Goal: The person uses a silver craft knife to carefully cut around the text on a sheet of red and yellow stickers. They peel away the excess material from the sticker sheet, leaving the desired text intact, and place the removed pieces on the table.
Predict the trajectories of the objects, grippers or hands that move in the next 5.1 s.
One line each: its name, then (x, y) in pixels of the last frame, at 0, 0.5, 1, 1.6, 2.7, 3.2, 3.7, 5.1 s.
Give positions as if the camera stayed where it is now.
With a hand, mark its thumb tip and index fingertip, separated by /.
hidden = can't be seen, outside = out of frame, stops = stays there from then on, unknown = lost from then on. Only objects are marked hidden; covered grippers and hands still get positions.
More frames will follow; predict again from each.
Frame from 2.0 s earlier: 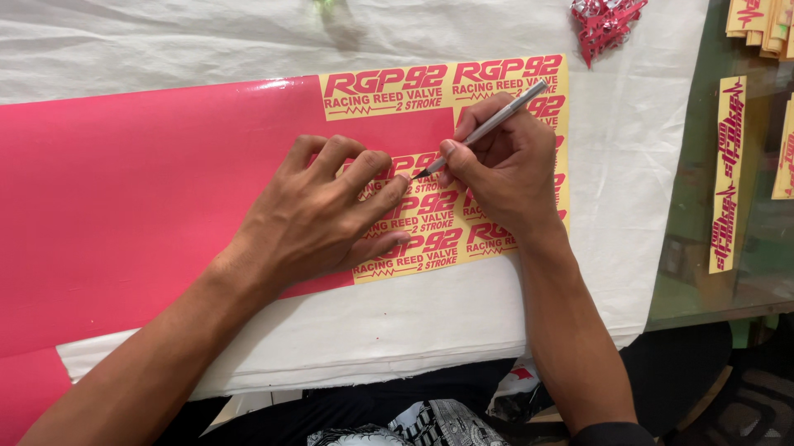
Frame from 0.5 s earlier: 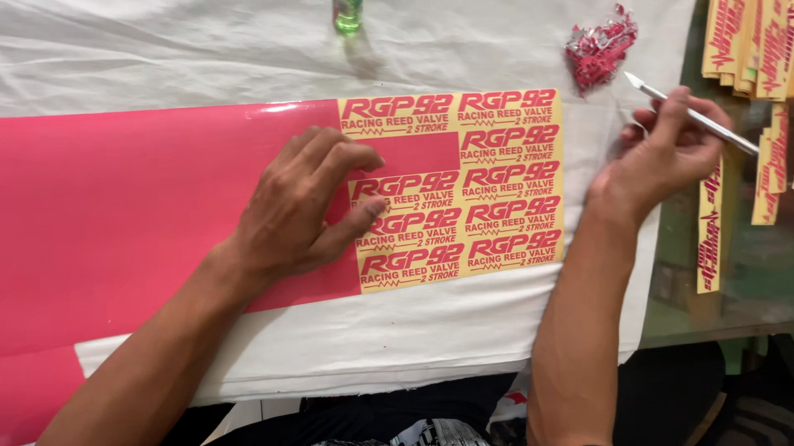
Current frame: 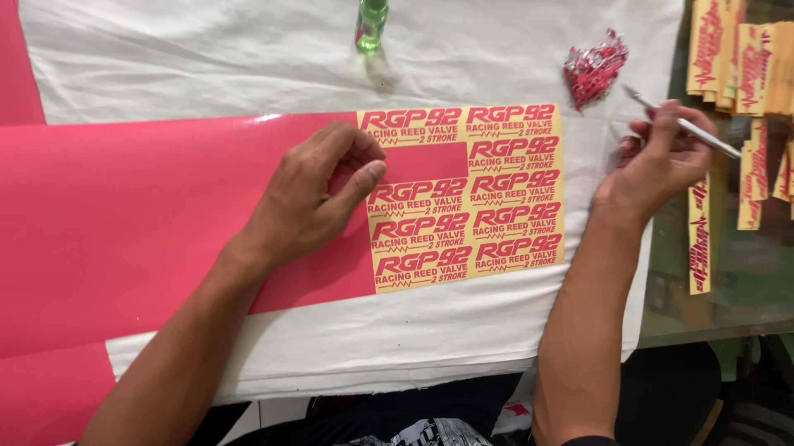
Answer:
silver craft knife: (681, 121) (692, 147) (626, 122) (595, 122) (554, 97) (535, 105) (533, 105) (553, 98)
small green flip-top bottle: (370, 25) (370, 25) (370, 25) (370, 25) (370, 25) (370, 25) (370, 25) (383, 3)
left hand: (378, 166)/(374, 167) (352, 201)/(359, 171) (367, 217)/(369, 155) (417, 206)/(376, 122) (459, 209)/(469, 166) (454, 208)/(462, 175) (448, 206)/(464, 167) outside
right hand: (669, 102)/(676, 112) (690, 123)/(684, 142) (611, 101)/(615, 113) (577, 106)/(578, 117) (523, 102)/(538, 92) (509, 105)/(521, 105) (506, 106)/(516, 107) (524, 97)/(541, 100)

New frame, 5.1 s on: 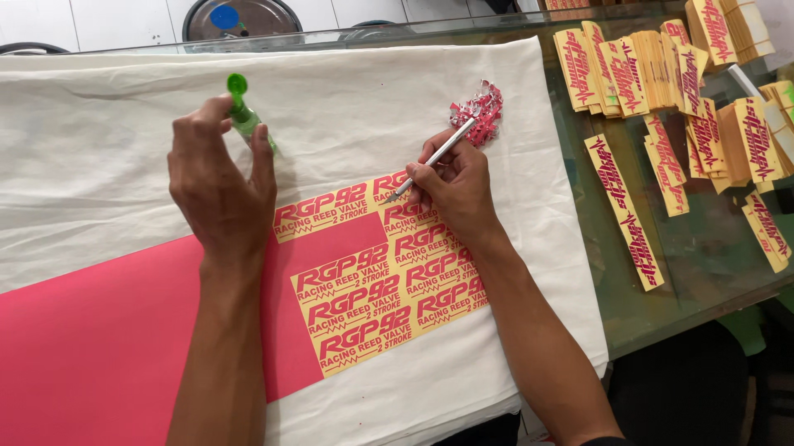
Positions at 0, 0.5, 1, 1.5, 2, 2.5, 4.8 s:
silver craft knife: (432, 159) (428, 162) (430, 160) (437, 156) (436, 158) (437, 155) (451, 163)
small green flip-top bottle: (251, 126) (255, 125) (212, 113) (262, 139) stops
left hand: (253, 123)/(232, 107) (261, 126)/(242, 94) (209, 105)/(182, 89) (368, 252)/(343, 210) (433, 289)/(374, 232) (452, 298)/(393, 238) (20, 395)/outside
right hand: (407, 164)/(422, 163) (410, 166)/(418, 162) (406, 164)/(423, 162) (415, 156)/(431, 157) (413, 159)/(430, 160) (416, 156)/(424, 157) (426, 162)/(436, 158)

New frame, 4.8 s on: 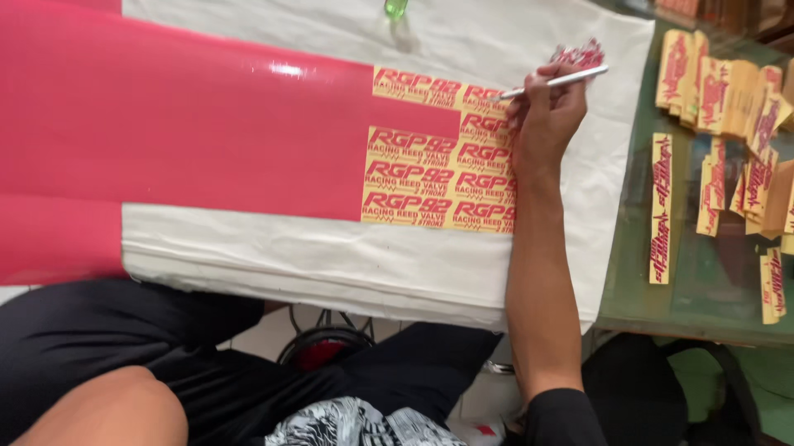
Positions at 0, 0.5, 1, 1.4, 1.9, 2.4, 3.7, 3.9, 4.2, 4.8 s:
silver craft knife: (548, 84) (550, 78) (556, 84) (534, 83) (530, 96) (521, 96) (512, 97) (519, 96) (528, 94) (522, 112)
right hand: (527, 75)/(537, 74) (533, 71)/(543, 71) (536, 74)/(545, 76) (517, 79)/(526, 81) (504, 95)/(519, 93) (492, 99)/(508, 97) (484, 102)/(499, 101) (493, 96)/(507, 97) (502, 94)/(517, 96) (490, 114)/(506, 112)

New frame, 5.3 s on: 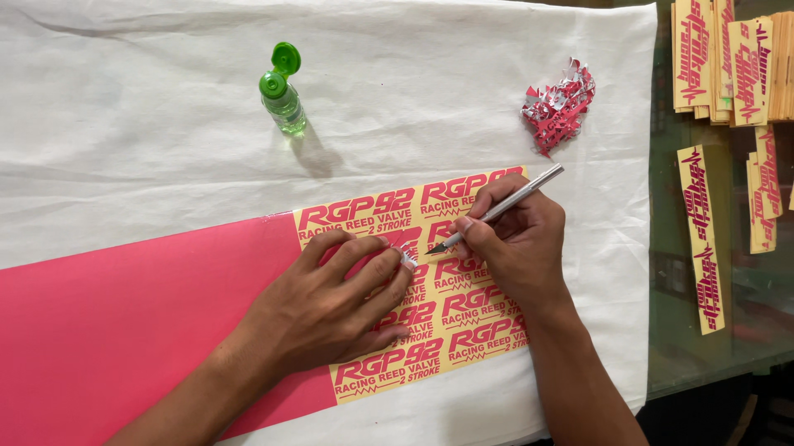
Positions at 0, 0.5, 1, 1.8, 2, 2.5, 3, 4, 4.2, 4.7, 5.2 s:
silver craft knife: (496, 209) (496, 210) (487, 216) (488, 204) (487, 204) (489, 202) (486, 202) (478, 213) (474, 222) (491, 218) (478, 223)
red and silver vinyl scrap: (407, 258) (404, 258) (399, 262) (393, 261) (393, 261) (392, 261) (391, 261) (393, 258) (390, 259) (385, 260) (382, 262)
left hand: (418, 324)/(402, 272) (417, 316)/(395, 275) (410, 303)/(391, 274) (408, 301)/(385, 274) (408, 302)/(384, 273) (409, 303)/(383, 273) (408, 303)/(381, 273) (410, 304)/(382, 271) (409, 304)/(380, 271) (405, 299)/(367, 274) (403, 297)/(358, 272)
right hand: (458, 217)/(479, 218) (458, 217)/(478, 217) (452, 222)/(467, 224) (451, 207)/(470, 207) (450, 206)/(469, 207) (454, 203)/(473, 204) (450, 203)/(468, 205) (440, 219)/(459, 218) (437, 229)/(455, 227) (452, 224)/(470, 225) (444, 226)/(459, 228)

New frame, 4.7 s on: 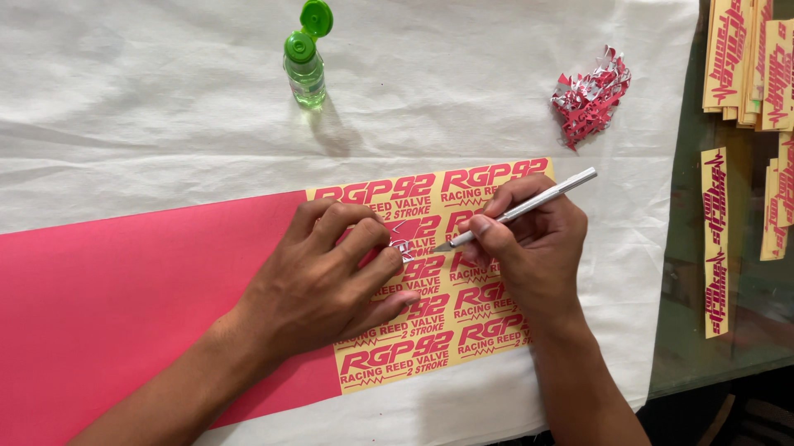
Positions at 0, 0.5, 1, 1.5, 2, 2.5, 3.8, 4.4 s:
silver craft knife: (515, 211) (500, 215) (497, 214) (494, 214) (501, 209) (493, 217) (494, 212) (482, 222)
right hand: (473, 214)/(493, 216) (463, 216)/(480, 219) (457, 219)/(473, 220) (455, 217)/(472, 218) (460, 212)/(479, 213) (452, 221)/(469, 223) (454, 213)/(474, 217) (439, 225)/(460, 226)

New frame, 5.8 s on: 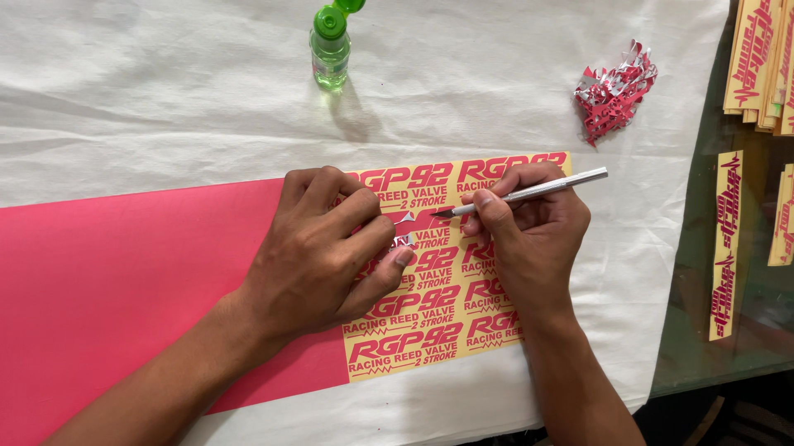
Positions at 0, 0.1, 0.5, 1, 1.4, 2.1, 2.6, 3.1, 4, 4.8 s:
silver craft knife: (519, 195) (520, 194) (517, 194) (515, 197) (496, 204) (513, 202) stops
right hand: (481, 190)/(501, 194) (483, 190)/(502, 194) (480, 188)/(500, 193) (479, 194)/(498, 198) (455, 201)/(476, 203) (471, 197)/(494, 204) stops

